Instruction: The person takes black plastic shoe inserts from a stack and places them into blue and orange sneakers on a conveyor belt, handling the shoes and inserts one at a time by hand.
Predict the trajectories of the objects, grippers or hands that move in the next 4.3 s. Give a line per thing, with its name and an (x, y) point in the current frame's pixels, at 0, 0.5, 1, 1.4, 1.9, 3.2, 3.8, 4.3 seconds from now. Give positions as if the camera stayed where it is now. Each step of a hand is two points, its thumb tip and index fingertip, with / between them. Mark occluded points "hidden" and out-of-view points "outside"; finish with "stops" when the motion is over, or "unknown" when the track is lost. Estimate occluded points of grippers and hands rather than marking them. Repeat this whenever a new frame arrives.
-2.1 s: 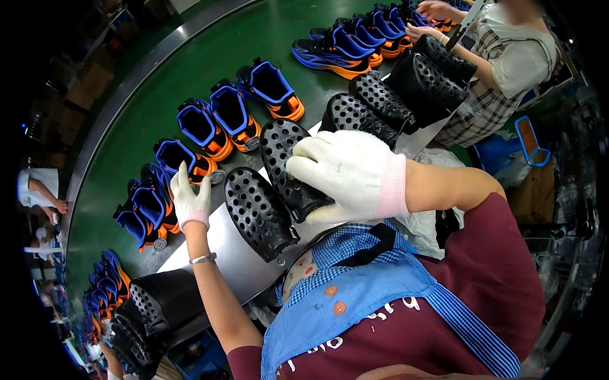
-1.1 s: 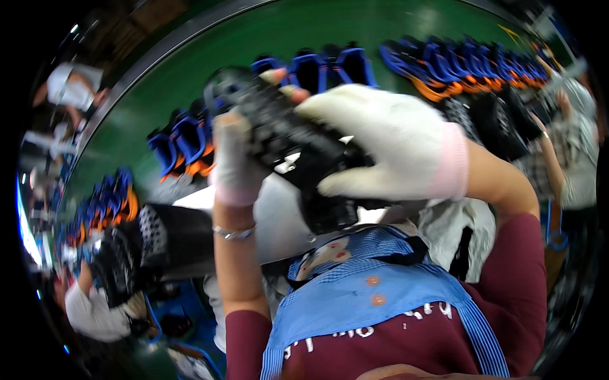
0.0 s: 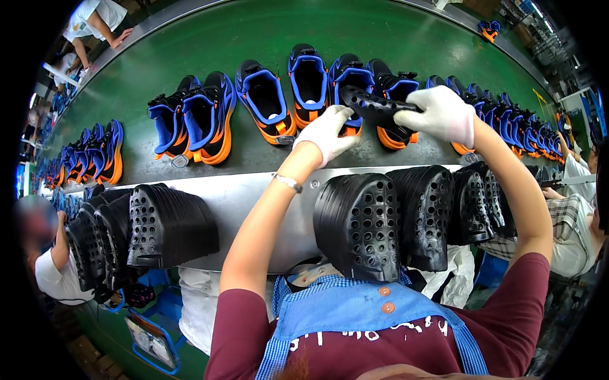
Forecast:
black perforated shoe insert: (378, 106) (379, 107) (327, 101) hidden hidden hidden hidden hidden
black perforated shoe insert: (374, 226) (374, 226) (374, 226) (374, 226) (374, 226) (402, 223) (428, 238) (454, 228)
blue and orange sneaker: (308, 85) (308, 85) (307, 91) (301, 91) (295, 91) (311, 106) (325, 113) (325, 113)
left hand: (357, 136)/(348, 115) (365, 138)/(359, 120) (339, 135)/(331, 124) (338, 141)/(330, 137) (329, 134)/(325, 136) (327, 146)/(313, 116) (363, 167)/(360, 141) (395, 171)/(399, 146)
right hand: (399, 117)/(418, 120) (395, 106)/(420, 107) (336, 96)/(366, 99) (334, 119)/(324, 111) (312, 107)/(310, 101) (425, 283)/(438, 247) (454, 301)/(470, 259) (475, 303)/(507, 247)

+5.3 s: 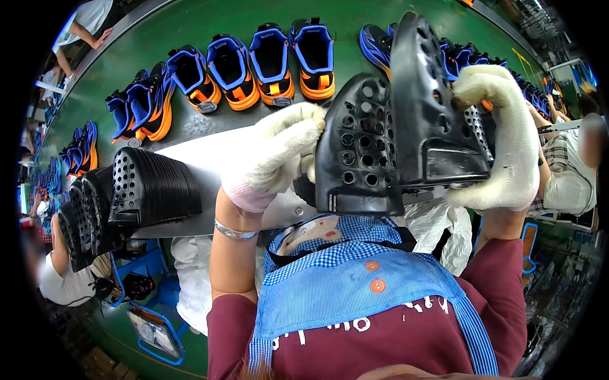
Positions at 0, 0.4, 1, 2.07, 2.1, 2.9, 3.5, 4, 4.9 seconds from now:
black perforated shoe insert: (430, 109) (389, 115) (268, 95) (289, 62) (287, 63) hidden hidden hidden hidden
black perforated shoe insert: (427, 154) (427, 154) (427, 154) (427, 154) (427, 154) (427, 154) (427, 154) (433, 142) (340, 60)
black perforated shoe insert: (360, 147) (334, 153) (371, 161) stops
blue and orange sneaker: (272, 64) (272, 64) (272, 64) (263, 57) (263, 56) (260, 56) (256, 49) (266, 61) (242, 61)
left hand: (315, 119)/(328, 122) (317, 151)/(312, 152) (226, 76)/(251, 54) (304, 87)/(296, 77) (304, 88)/(296, 78) (302, 87)/(291, 93) (282, 66)/(271, 76) (287, 96)/(273, 96) (343, 44)/(372, 40)
right hand: (441, 200)/(464, 94) (413, 196)/(420, 97) (299, 120)/(299, 72) (283, 51)/(304, 44) (280, 52)/(300, 46) (266, 53)/(271, 53) (460, 199)/(463, 135) (454, 193)/(464, 156) (424, 128)/(411, 59)

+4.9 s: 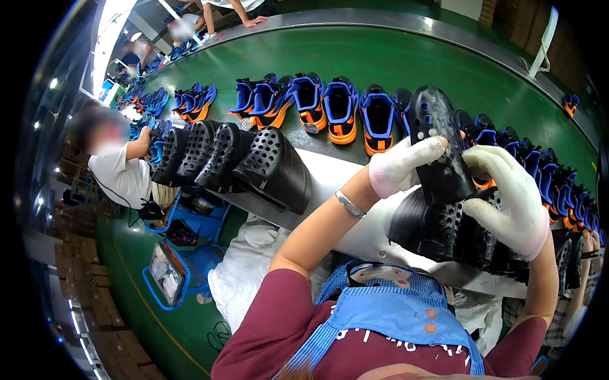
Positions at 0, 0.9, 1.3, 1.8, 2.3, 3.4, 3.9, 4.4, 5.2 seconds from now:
black perforated shoe insert: (439, 144) (437, 120) (442, 141) (418, 129) hidden hidden hidden hidden hidden
black perforated shoe insert: (441, 228) (441, 228) (441, 228) (441, 228) (441, 228) (441, 228) (441, 228) (441, 228) (481, 242)
blue and orange sneaker: (404, 109) (408, 114) (409, 116) (407, 116) (407, 117) (398, 112) (400, 117) (404, 128) (399, 130)
left hand: (439, 138)/(461, 138) (439, 119)/(444, 122) (417, 149)/(411, 138) (425, 151)/(419, 146) (425, 156)/(419, 156) (418, 153)/(407, 154) (418, 151)/(404, 153) (416, 161)/(397, 159) (402, 122)/(379, 104)
right hand: (469, 205)/(473, 158) (457, 141)/(469, 135) (454, 137)/(471, 145) (418, 117)/(439, 122) (409, 120)/(411, 121) (402, 116)/(401, 116) (410, 126)/(418, 130) (473, 283)/(487, 253) (489, 287)/(505, 257)

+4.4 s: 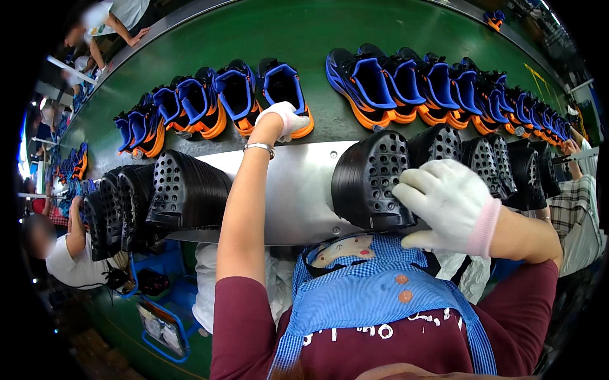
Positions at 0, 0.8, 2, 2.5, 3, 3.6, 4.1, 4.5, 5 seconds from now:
black perforated shoe insert: (388, 179) (405, 182) (376, 146) (355, 106) (358, 75) (361, 84) hidden hidden hidden
blue and orange sneaker: (284, 93) (280, 98) (267, 92) stops
blue and orange sneaker: (361, 88) (361, 88) (361, 88) (361, 88) (351, 84) (339, 80) (335, 82) stops
left hand: (308, 122)/(289, 127) (277, 89)/(249, 82) (332, 97)/(370, 80) (330, 76)/(355, 65) (329, 40)/(353, 55) (365, 119)/(361, 102) (375, 121)/(368, 119) (373, 115)/(362, 120) (371, 120)/(359, 124)
right hand: (410, 235)/(412, 198) (431, 235)/(436, 197) (436, 211)/(435, 156) (398, 157)/(411, 118) (381, 87)/(396, 78) (366, 73)/(379, 70) (347, 87)/(349, 87) (344, 87)/(341, 84) (352, 82)/(346, 79)

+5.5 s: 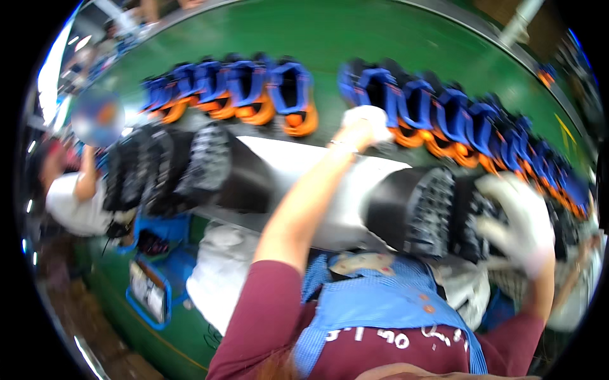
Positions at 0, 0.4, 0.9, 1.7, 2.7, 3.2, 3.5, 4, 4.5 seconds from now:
black perforated shoe insert: (479, 218) (479, 218) (486, 223) (460, 191) (435, 120) (408, 92) hidden hidden hidden
blue and orange sneaker: (369, 95) (368, 87) (357, 84) (350, 87) stops
blue and orange sneaker: (412, 106) (412, 106) (412, 106) (412, 106) (412, 106) (398, 83) (392, 78) (388, 78) (392, 82)
left hand: (391, 136)/(374, 127) (382, 128)/(370, 122) (369, 124)/(364, 103) (468, 144)/(470, 129) (421, 139)/(410, 117) (412, 123)/(412, 115) (416, 135)/(405, 128) (407, 135)/(399, 131) (412, 134)/(400, 132)
right hand: (478, 228)/(486, 187) (474, 258)/(491, 226) (474, 252)/(495, 229) (475, 237)/(490, 178) (446, 136)/(462, 138) (416, 93)/(431, 94) (403, 98)/(401, 97) (396, 93)/(392, 86) (402, 93)/(400, 90)

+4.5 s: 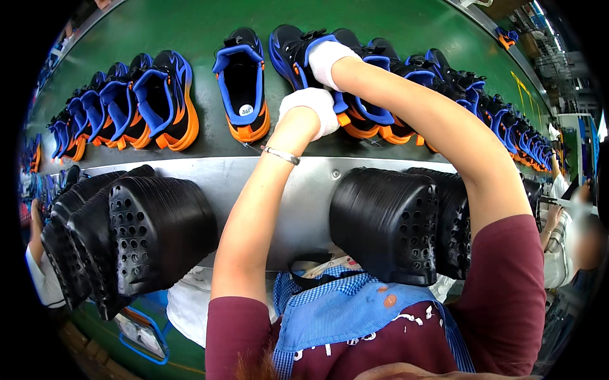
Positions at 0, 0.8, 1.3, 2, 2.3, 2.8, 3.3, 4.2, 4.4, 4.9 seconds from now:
black perforated shoe insert: (417, 233) (417, 233) (417, 233) (461, 261) (503, 276) (452, 207) (430, 127) hidden hidden hidden
blue and orange sneaker: (298, 65) (300, 89) (291, 93) (239, 85) stops
blue and orange sneaker: (421, 103) (421, 103) (421, 103) (421, 103) (421, 103) (421, 103) (421, 103) (349, 73) (345, 72) (341, 72)
left hand: (338, 119)/(323, 118) (296, 85)/(268, 73) (278, 88)/(266, 88) (393, 152)/(376, 125) (449, 194)/(439, 173) (469, 197)/(468, 160) (388, 123)/(374, 100) (380, 129)/(368, 117) (380, 133)/(363, 124) (374, 129)/(359, 121)
right hand: (319, 70)/(317, 65) (436, 288)/(451, 251) (438, 286)/(448, 253) (455, 291)/(475, 261) (487, 304)/(516, 269) (478, 263)/(494, 201) (454, 159)/(463, 143) (364, 98)/(367, 94) (364, 94)/(357, 86) (368, 89)/(361, 83)

